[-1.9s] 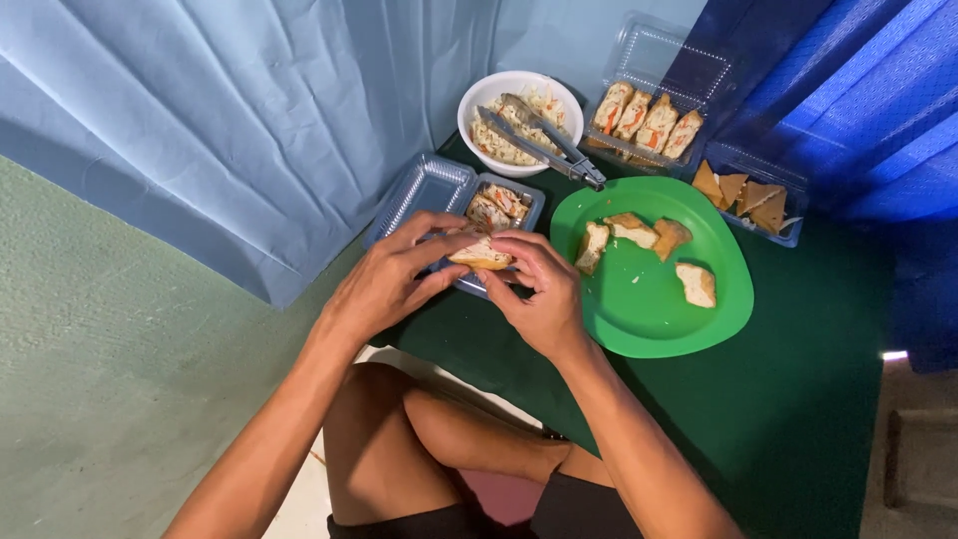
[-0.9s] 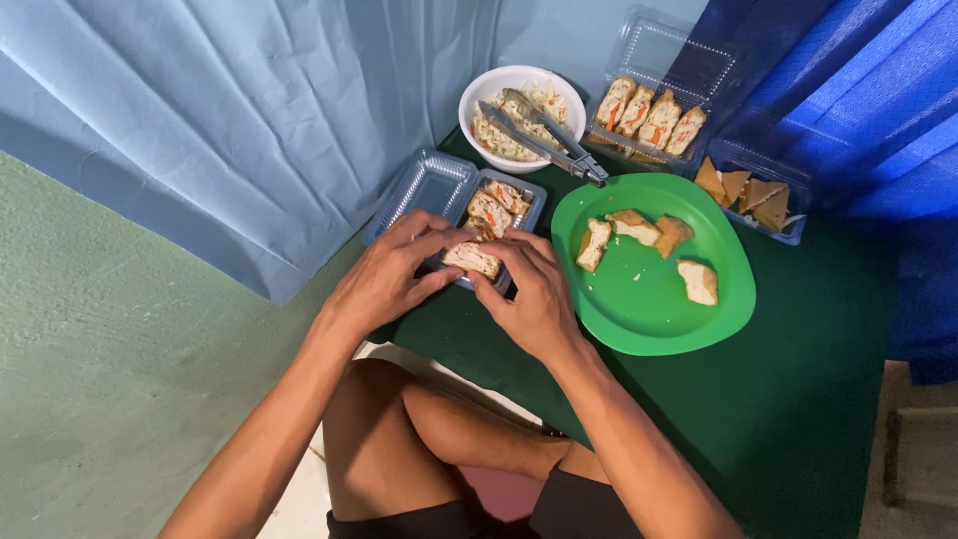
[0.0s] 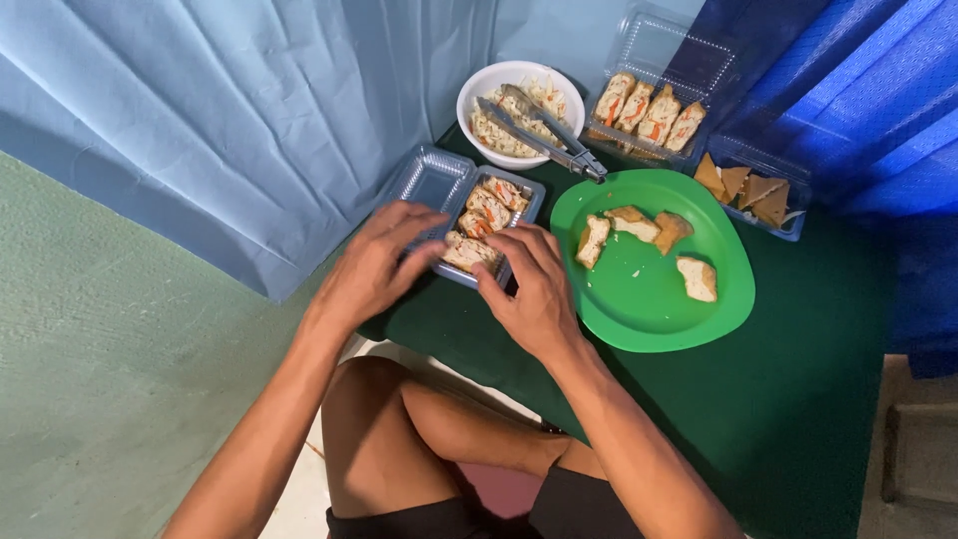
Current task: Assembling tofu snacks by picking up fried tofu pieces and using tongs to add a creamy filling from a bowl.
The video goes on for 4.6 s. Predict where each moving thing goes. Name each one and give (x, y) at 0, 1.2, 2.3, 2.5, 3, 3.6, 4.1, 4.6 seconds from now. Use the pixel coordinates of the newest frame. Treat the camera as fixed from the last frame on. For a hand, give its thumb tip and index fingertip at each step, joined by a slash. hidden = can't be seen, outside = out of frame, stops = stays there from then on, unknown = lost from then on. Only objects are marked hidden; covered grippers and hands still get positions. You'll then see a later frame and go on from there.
stuffed fried tofu piece: (470, 253) (470, 253) (470, 253) (470, 253) (470, 253) (470, 253) (470, 253) (444, 262)
clear plastic clamshell container: (465, 207) (465, 207) (448, 218) stops
left hand: (443, 249)/(446, 220) (366, 205)/(367, 210) (391, 216)/(392, 207) (390, 211)/(393, 204) (385, 218)/(389, 199) (382, 219)/(378, 200) (399, 242)/(394, 214) (387, 233)/(385, 205)
right hand: (472, 263)/(485, 236) (500, 268)/(502, 251) (499, 273)/(499, 257) (500, 273)/(500, 257) (522, 219)/(523, 203) (517, 197)/(521, 186) (526, 194)/(525, 196) (534, 188)/(527, 191)

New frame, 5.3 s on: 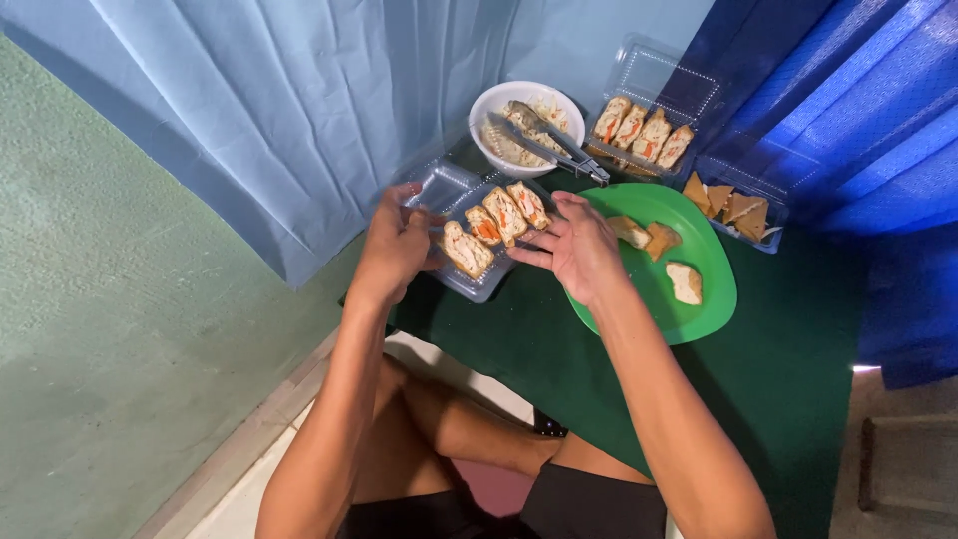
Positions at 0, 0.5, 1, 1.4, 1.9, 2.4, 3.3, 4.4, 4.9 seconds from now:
stuffed fried tofu piece: (467, 250) (516, 223) (715, 174) (789, 156) (797, 141) (797, 148) (833, 131) (773, 170) (780, 153)
clear plastic clamshell container: (473, 205) (539, 175) (757, 147) (833, 153) (841, 136) (836, 148) (872, 133) (802, 174) (796, 177)
left hand: (418, 207)/(417, 189) (470, 175)/(475, 151) (685, 115)/(703, 123) (776, 108)/(777, 120) (799, 99)/(785, 118) (793, 131)/(775, 145) (823, 80)/(776, 127) (745, 136)/(732, 151) (729, 156)/(719, 161)
right hand: (565, 201)/(562, 197) (632, 186)/(603, 175) (850, 172)/(824, 152) (896, 182)/(879, 169) (900, 161)/(872, 163) (886, 171)/(855, 178) (925, 166)/(890, 172) (851, 208)/(831, 212) (861, 208)/(842, 209)

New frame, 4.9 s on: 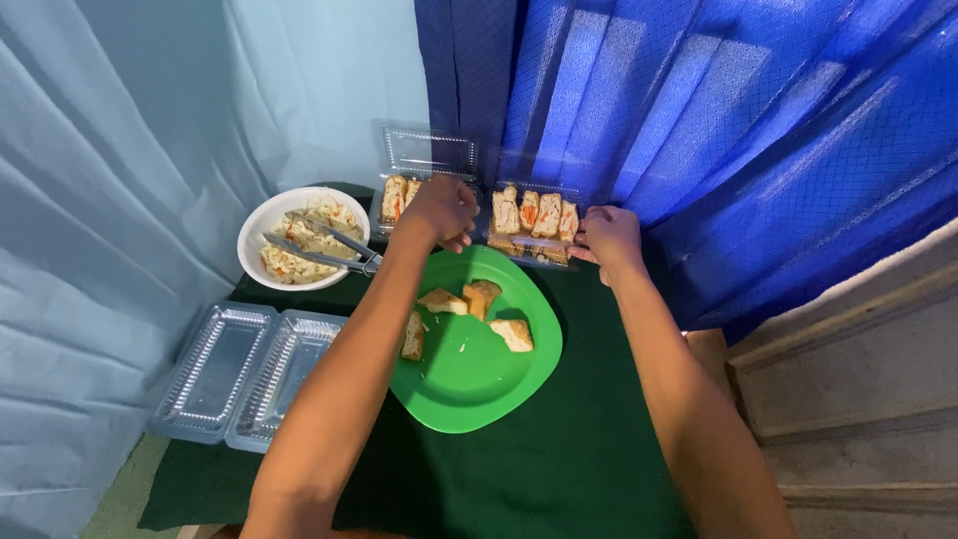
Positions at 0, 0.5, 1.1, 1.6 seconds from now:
clear plastic clamshell container: (536, 202) (540, 181) stops
left hand: (471, 207)/(470, 211) (436, 192)/(444, 202) (247, 308)/(250, 250) (213, 315)/(248, 276)
right hand: (594, 211)/(587, 212) (531, 196)/(521, 186) (252, 272)/(244, 232) (236, 343)/(217, 293)

